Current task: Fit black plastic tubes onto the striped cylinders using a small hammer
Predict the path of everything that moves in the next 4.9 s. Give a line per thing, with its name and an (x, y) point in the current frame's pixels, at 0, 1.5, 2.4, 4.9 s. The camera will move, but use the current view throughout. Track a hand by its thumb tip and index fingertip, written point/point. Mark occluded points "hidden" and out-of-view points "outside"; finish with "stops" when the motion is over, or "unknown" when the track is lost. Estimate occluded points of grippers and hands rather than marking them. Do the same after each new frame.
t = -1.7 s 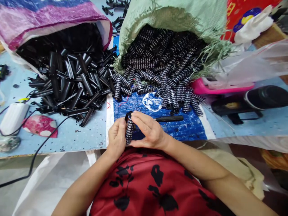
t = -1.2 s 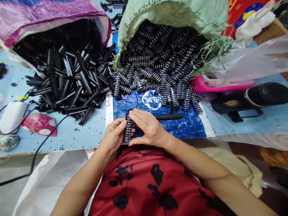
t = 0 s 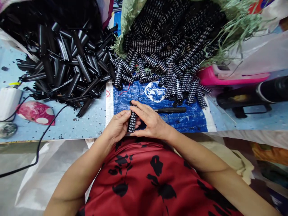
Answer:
striped cylinder: (132, 121) (77, 154) hidden hidden
black plastic tube: (130, 118) (77, 153) hidden hidden
beige cloth bag: (227, 157) (227, 157) (227, 157) (221, 155)
left hand: (135, 112)/(133, 115) (87, 150)/(88, 138) (137, 116)/(134, 117) (138, 111)/(131, 109)
right hand: (130, 136)/(129, 107) (143, 111)/(144, 105) (168, 65)/(165, 68) (249, 175)/(241, 175)

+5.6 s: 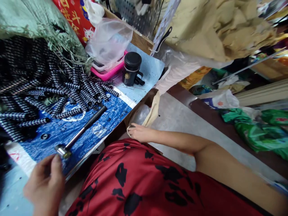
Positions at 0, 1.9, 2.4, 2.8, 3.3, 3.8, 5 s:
small hammer: (82, 131) (82, 131) (82, 131) (82, 131) (82, 131) (82, 131) (56, 155)
striped cylinder: (35, 122) (64, 140) (57, 148) (44, 163) (48, 166) hidden hidden
black plastic tube: hidden hidden (40, 161) (36, 167) (40, 165) (40, 167) outside
beige cloth bag: (148, 114) (136, 115) stops
right hand: (133, 138)/(135, 139) (45, 126)/(56, 137) (40, 136)/(44, 146) (61, 174)/(23, 155) (59, 178)/(22, 162) (68, 168)/(44, 151) (75, 148)/(73, 146)

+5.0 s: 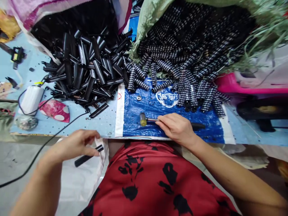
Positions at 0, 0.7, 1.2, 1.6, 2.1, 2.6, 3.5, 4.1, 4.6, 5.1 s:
small hammer: (169, 123) (176, 115) (176, 115) (176, 115) (176, 115) (176, 115) (165, 120) (154, 130) (162, 123) (158, 121)
striped cylinder: (162, 86) (161, 88) (160, 103) (162, 105) (166, 110) (149, 114) hidden hidden hidden hidden
black plastic tube: (99, 110) (112, 114) (133, 114) (137, 122) (139, 111) (143, 112) (127, 111) (128, 116) (83, 150) hidden
left hand: (107, 145)/(104, 139) (112, 117)/(112, 116) (139, 112)/(132, 107) (144, 117)/(139, 116) (147, 111)/(143, 114) (154, 115)/(148, 115) (133, 113)/(131, 110) (133, 118)/(126, 115) (104, 135)/(101, 130) (105, 105)/(103, 102)
right hand: (157, 123)/(157, 119) (164, 85)/(162, 85) (166, 102)/(162, 103) (175, 96)/(166, 101) (176, 91)/(157, 99) (148, 133)/(161, 98) (156, 122)/(156, 115) (149, 131)/(142, 125) (155, 124)/(155, 121) (185, 96)/(191, 90)

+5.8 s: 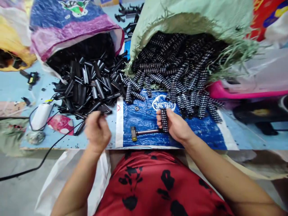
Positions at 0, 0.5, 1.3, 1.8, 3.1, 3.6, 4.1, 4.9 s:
small hammer: (155, 131) (155, 131) (155, 131) (161, 131) (156, 132) (172, 131) stops
striped cylinder: (164, 120) (150, 120) (145, 131) hidden hidden hidden hidden hidden
black plastic tube: hidden (143, 124) (142, 127) (125, 123) hidden hidden hidden hidden
striped cylinder: hidden hidden hidden hidden hidden hidden (208, 116) (210, 124)
right hand: (168, 107)/(158, 114) (155, 112)/(143, 114) (142, 144)/(143, 119) (157, 131)/(157, 128) (158, 130)/(156, 128) (206, 85)/(200, 69) (200, 119)/(215, 106) (232, 103)/(233, 98)

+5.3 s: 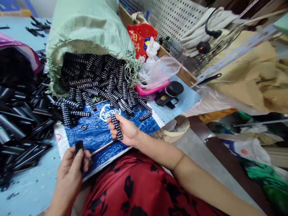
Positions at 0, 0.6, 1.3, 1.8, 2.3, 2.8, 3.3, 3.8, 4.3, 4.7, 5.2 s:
small hammer: (110, 144) (110, 144) (110, 144) (109, 148) (68, 178) (95, 156) (105, 147) stops
striped cylinder: (117, 127) (91, 146) (89, 156) hidden hidden hidden hidden hidden hidden hidden hidden
black plastic tube: (80, 155) (82, 151) (85, 153) (69, 158) (74, 158) hidden hidden hidden hidden hidden hidden
striped cylinder: hidden hidden hidden hidden hidden hidden (142, 103) (133, 116) (102, 143) (98, 141) (90, 157)
black plastic tube: hidden hidden hidden hidden hidden hidden hidden (26, 175) (72, 165) (91, 147) (83, 153)
left hand: (85, 149)/(83, 150) (97, 146)/(95, 147) (86, 149)/(91, 144) (75, 156)/(73, 152) (82, 159)/(73, 159) (33, 197)/(33, 190) unknown
right hand: (114, 112)/(108, 122) (90, 165)/(86, 130) (92, 173)/(82, 145) (106, 149)/(106, 147) (86, 168)/(81, 164) (103, 155)/(102, 150) (140, 111)/(140, 109) (133, 115)/(130, 108) (97, 132)/(95, 138) (97, 132)/(90, 136) (95, 175)/(85, 145)

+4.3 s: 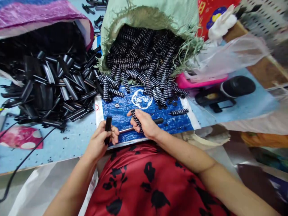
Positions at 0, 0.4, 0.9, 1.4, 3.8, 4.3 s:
striped cylinder: (137, 121) (134, 117) (127, 129) (124, 128) hidden hidden
black plastic tube: (108, 130) (126, 121) (120, 123) (121, 127) hidden hidden
striped cylinder: hidden hidden hidden hidden (184, 91) (158, 105)
left hand: (114, 131)/(112, 127) (135, 123)/(130, 120) (119, 120)/(125, 126) (121, 122)/(122, 121) (91, 111)/(83, 106) (93, 117)/(92, 117)
right hand: (136, 108)/(129, 115) (136, 109)/(126, 112) (127, 145)/(130, 116) (125, 147)/(126, 116) (188, 96)/(188, 89) (166, 95)/(152, 101)

